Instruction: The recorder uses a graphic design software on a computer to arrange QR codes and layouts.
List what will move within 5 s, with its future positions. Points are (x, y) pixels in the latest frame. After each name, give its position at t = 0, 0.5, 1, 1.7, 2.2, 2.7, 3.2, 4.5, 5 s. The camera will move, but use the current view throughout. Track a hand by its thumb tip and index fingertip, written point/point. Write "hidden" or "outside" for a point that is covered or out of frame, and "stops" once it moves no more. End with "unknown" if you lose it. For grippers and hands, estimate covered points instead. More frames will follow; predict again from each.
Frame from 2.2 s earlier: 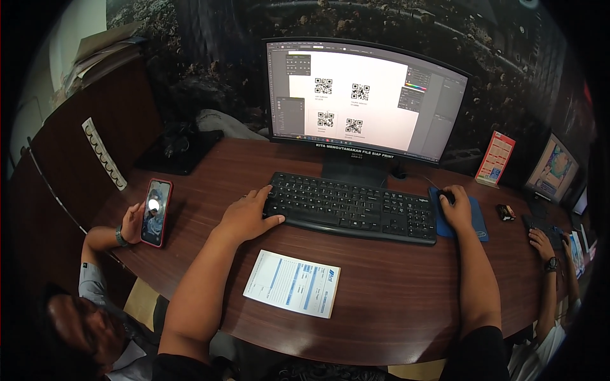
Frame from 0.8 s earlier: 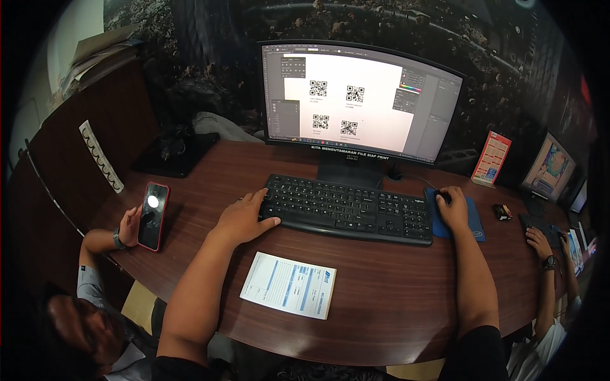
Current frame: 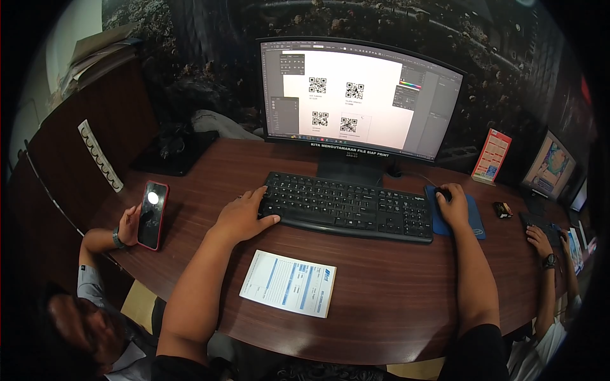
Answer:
left hand: (277, 218)/(260, 187) (257, 203)/(253, 182) (302, 227)/(306, 216) (304, 226)/(309, 216) (277, 217)/(253, 178) unknown
right hand: (439, 195)/(443, 188) (432, 201)/(432, 199) (439, 196)/(441, 187) stops

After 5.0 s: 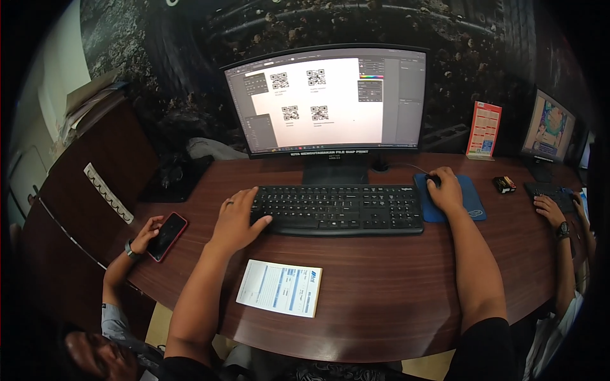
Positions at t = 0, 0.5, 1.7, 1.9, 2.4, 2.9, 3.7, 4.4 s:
left hand: (272, 220)/(260, 188) (271, 232)/(253, 198) (276, 228)/(254, 202) (277, 227)/(257, 198) (278, 227)/(270, 206) (311, 222)/(307, 197) (266, 205)/(244, 186) (275, 223)/(250, 196)

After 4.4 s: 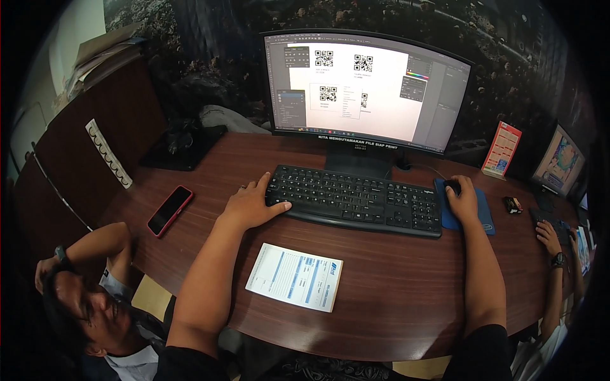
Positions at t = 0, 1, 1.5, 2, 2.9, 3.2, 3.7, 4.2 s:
left hand: (290, 206)/(264, 174) (292, 210)/(265, 176) (293, 210)/(266, 175) (293, 211)/(266, 176) (361, 222)/(363, 198) (393, 224)/(399, 189) (267, 197)/(275, 183) (276, 201)/(282, 184)

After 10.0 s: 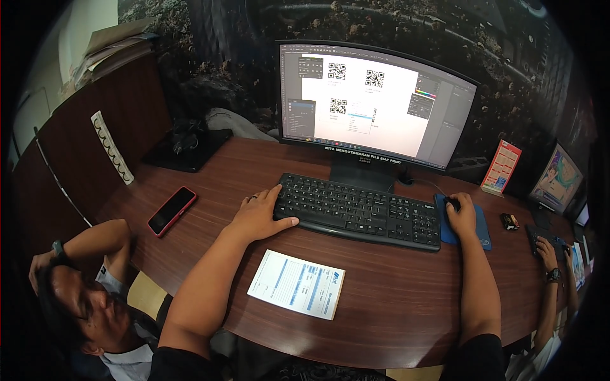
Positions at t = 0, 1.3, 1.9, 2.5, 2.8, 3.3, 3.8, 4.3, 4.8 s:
left hand: (296, 222)/(275, 186) (296, 223)/(275, 188) (381, 238)/(387, 214) (291, 209)/(284, 179) (286, 215)/(269, 183) (288, 221)/(274, 185) (267, 204)/(271, 177) (273, 203)/(270, 180) (279, 206)/(270, 182)
right hand: (450, 205)/(453, 197) (449, 204)/(452, 198) (446, 203)/(450, 195) (446, 204)/(450, 196) (450, 204)/(453, 196) (453, 207)/(454, 199) (440, 215)/(440, 212) (451, 205)/(454, 199) (448, 203)/(452, 197)

